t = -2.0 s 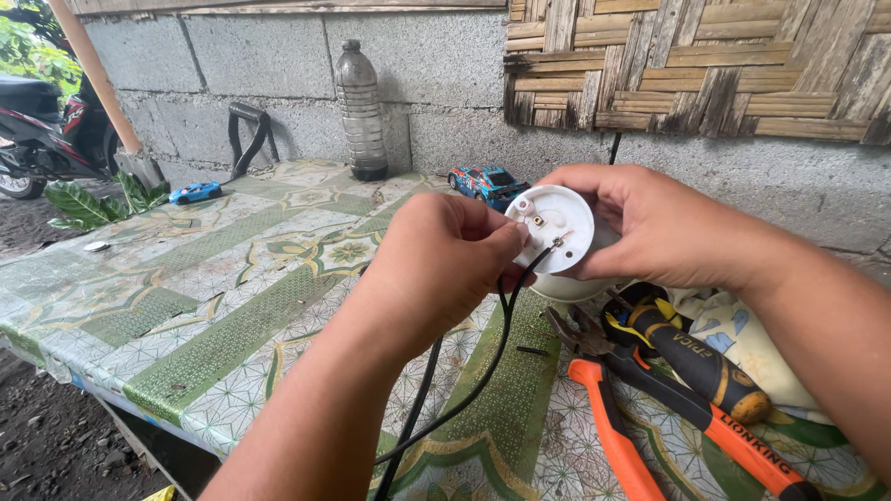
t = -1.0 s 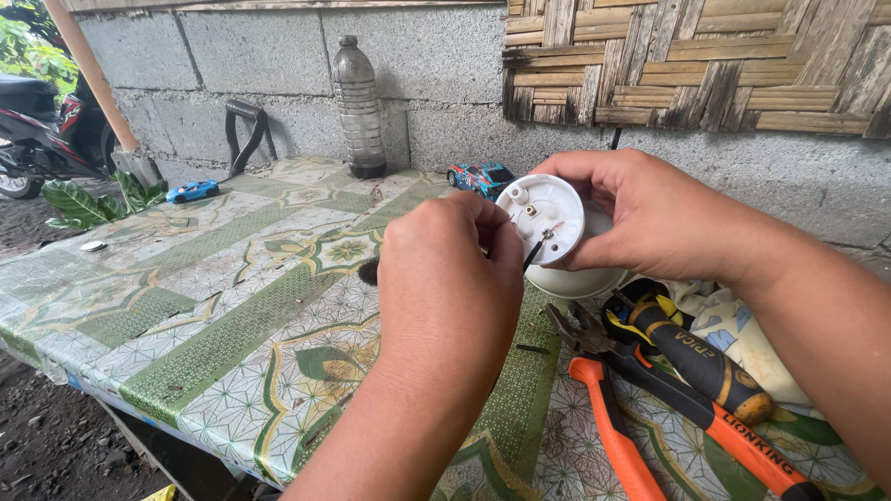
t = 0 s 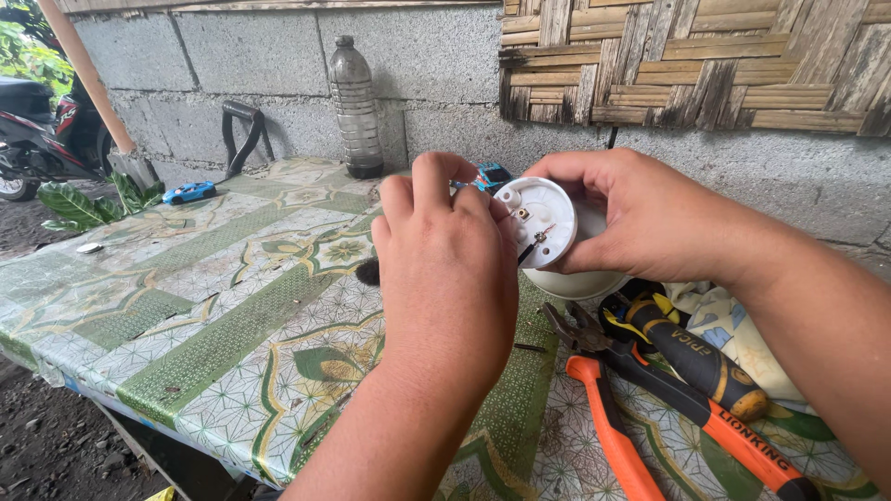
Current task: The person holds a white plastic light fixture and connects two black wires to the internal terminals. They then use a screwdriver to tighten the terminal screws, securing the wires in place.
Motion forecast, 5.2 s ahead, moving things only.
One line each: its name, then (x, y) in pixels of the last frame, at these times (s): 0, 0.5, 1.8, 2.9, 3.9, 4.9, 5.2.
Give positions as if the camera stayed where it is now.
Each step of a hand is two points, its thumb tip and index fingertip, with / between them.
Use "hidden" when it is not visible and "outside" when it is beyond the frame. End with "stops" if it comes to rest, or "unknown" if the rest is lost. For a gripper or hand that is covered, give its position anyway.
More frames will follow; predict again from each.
black power cord: (526, 252) (528, 251) (524, 259) (527, 258) (494, 250) (490, 252) (487, 252)
left hand: (500, 215)/(479, 216) (500, 221)/(489, 213) (495, 246)/(493, 232) (502, 243)/(498, 233) (516, 244)/(503, 231) (514, 243)/(503, 235) (512, 234)/(501, 231)

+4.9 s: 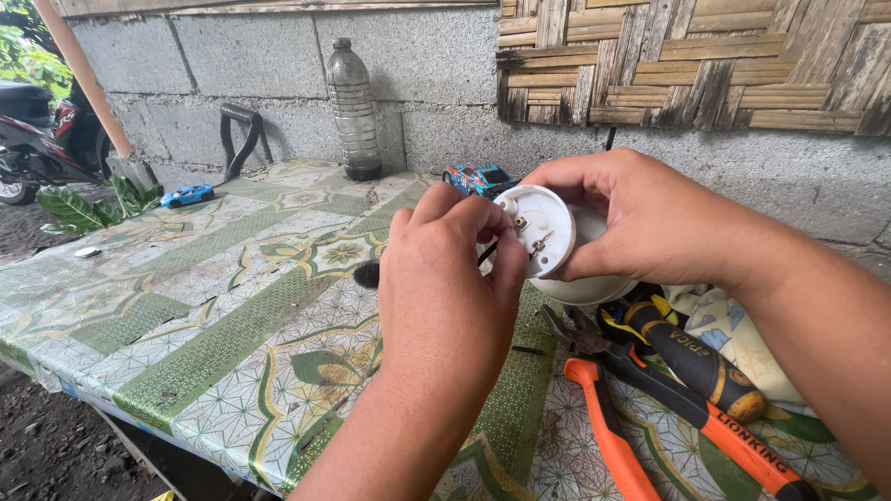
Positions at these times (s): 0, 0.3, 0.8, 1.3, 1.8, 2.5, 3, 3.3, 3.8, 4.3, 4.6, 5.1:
black power cord: (486, 255) (482, 255) (486, 251) (480, 259) (480, 261) (482, 264) (485, 250) (485, 248) (482, 252) (490, 245) (480, 259) (512, 266)
left hand: (509, 246)/(499, 238) (507, 236)/(496, 233) (510, 232)/(495, 237) (511, 228)/(499, 221) (514, 236)/(496, 222) (503, 244)/(498, 227) (509, 232)/(498, 227) (510, 236)/(501, 231) (505, 230)/(497, 232) (511, 233)/(496, 231) (511, 232)/(506, 226) (500, 247)/(487, 244)
right hand: (553, 279)/(503, 211) (549, 278)/(500, 207) (544, 275)/(499, 204) (547, 276)/(503, 206) (548, 276)/(508, 214) (544, 274)/(503, 206) (543, 275)/(505, 213) (547, 272)/(506, 205) (545, 276)/(507, 212) (539, 273)/(501, 209) (543, 275)/(503, 204) (535, 275)/(500, 205)

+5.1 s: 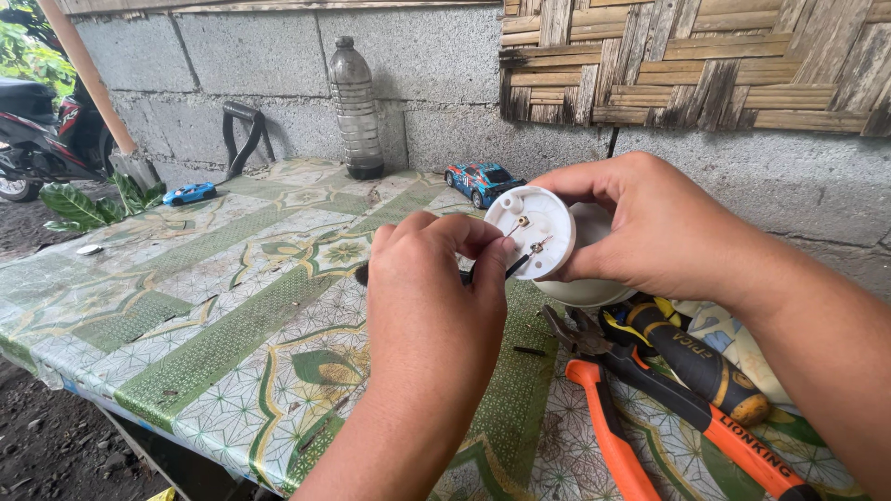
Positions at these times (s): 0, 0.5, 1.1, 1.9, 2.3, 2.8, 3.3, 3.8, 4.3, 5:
white light socket with bulb: (537, 234) (539, 237) (541, 235) (545, 236) (540, 241) (538, 242) (534, 247) (533, 239) (517, 223) (475, 224)
black power cord: (514, 267) (515, 262) (518, 259) (520, 259) (518, 268) (517, 264) (519, 274) (466, 367) (463, 357) (453, 348)
left hand: (502, 248)/(489, 245) (501, 242)/(494, 237) (505, 235)/(497, 234) (515, 238)/(478, 230) (507, 246)/(481, 215) (504, 245)/(493, 241) (517, 237)/(468, 225) (499, 250)/(499, 225) (484, 236)/(485, 225) (460, 246)/(457, 231)
right hand: (537, 276)/(502, 206) (539, 278)/(509, 207) (545, 278)/(506, 209) (543, 272)/(506, 216) (537, 267)/(510, 209) (533, 258)/(507, 205) (523, 268)/(494, 232) (525, 262)/(492, 227) (555, 227)/(527, 154) (560, 291)/(559, 281)

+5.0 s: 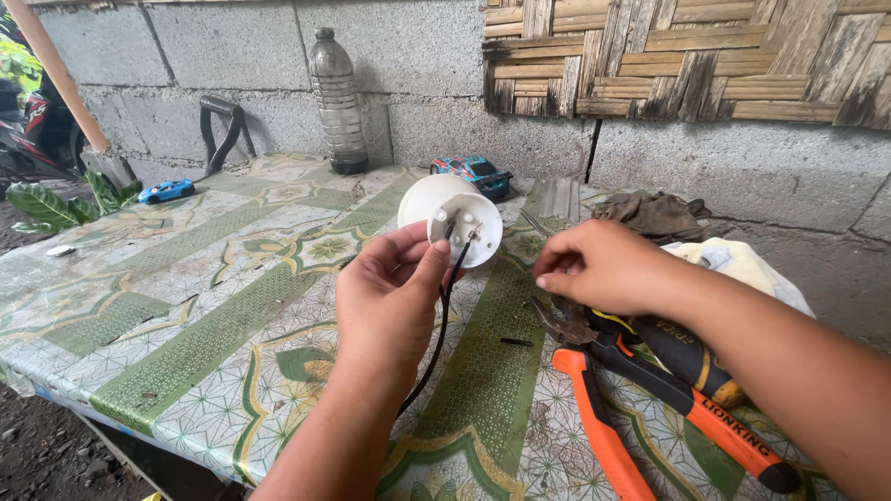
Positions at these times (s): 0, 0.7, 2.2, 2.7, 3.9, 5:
white light socket with bulb: (457, 223) (457, 224) (524, 196) (526, 198) (529, 203) (534, 197)
black power cord: (437, 348) (438, 355) (373, 369) (375, 367) stops
left hand: (442, 245)/(438, 230) (444, 246)/(440, 232) (515, 215)/(509, 213) stops
right hand: (544, 288)/(543, 277) (509, 290)/(503, 286) (531, 204)/(575, 164) (533, 201)/(575, 161) (546, 196)/(561, 181) (568, 253)/(552, 232)

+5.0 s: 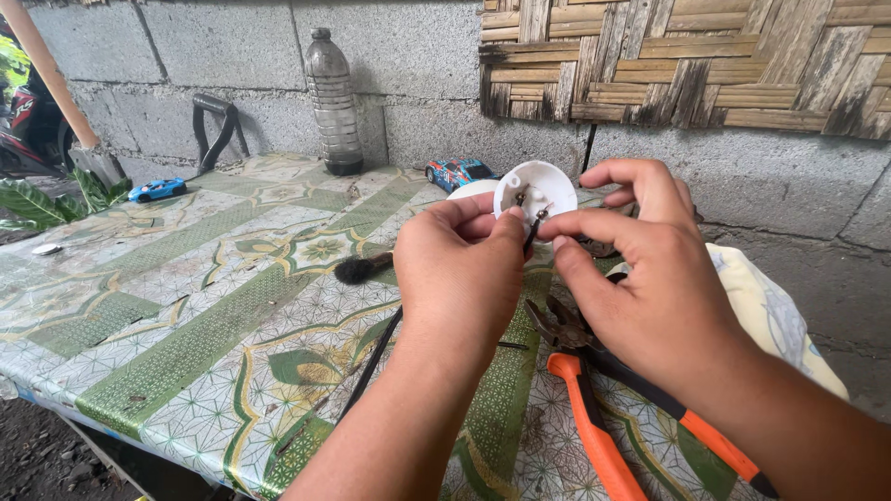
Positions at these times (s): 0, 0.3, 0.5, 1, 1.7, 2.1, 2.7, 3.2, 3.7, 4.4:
black power cord: (374, 359) (375, 358) (374, 360) (374, 362) (373, 360) (374, 361) (373, 360) (373, 359) (374, 357) (503, 311)
right hand: (564, 252)/(548, 230) (570, 255)/(543, 212) (577, 247)/(562, 215) (564, 259)/(562, 237) (562, 259)/(574, 252) (572, 220)/(582, 204) (557, 265)/(550, 239) (555, 252)/(563, 232) (550, 256)/(543, 229) (539, 278)/(529, 229)

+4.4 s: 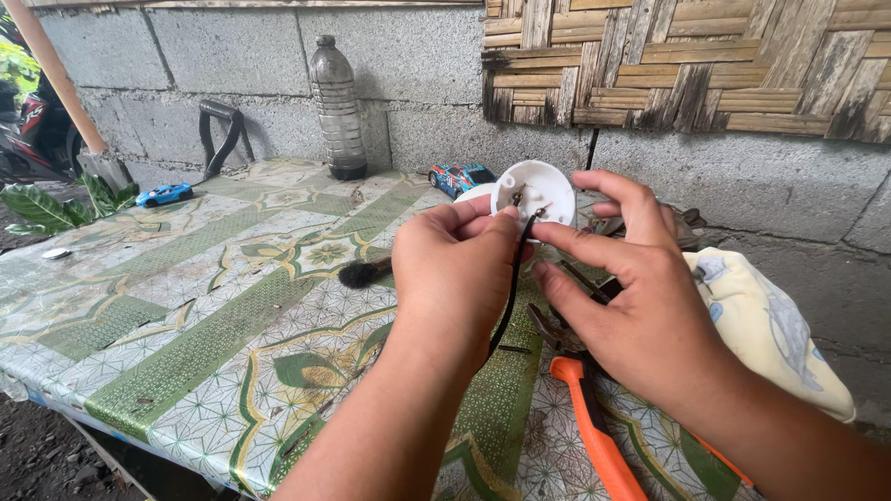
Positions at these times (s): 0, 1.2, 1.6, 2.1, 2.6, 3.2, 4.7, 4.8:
black power cord: (507, 313) (492, 326) (483, 330) (491, 324) (498, 323) (376, 365) stops
left hand: (514, 211)/(518, 205) (506, 203)/(508, 200) (497, 196)/(494, 195) (520, 205)/(527, 204) (530, 206)/(535, 203) (527, 230)/(523, 219) stops
right hand: (543, 281)/(532, 232) (540, 259)/(554, 232) (553, 265)/(531, 226) (558, 227)/(543, 221) (548, 221)/(550, 212) (536, 254)/(543, 243) (553, 256)/(562, 234) (554, 256)/(565, 234)

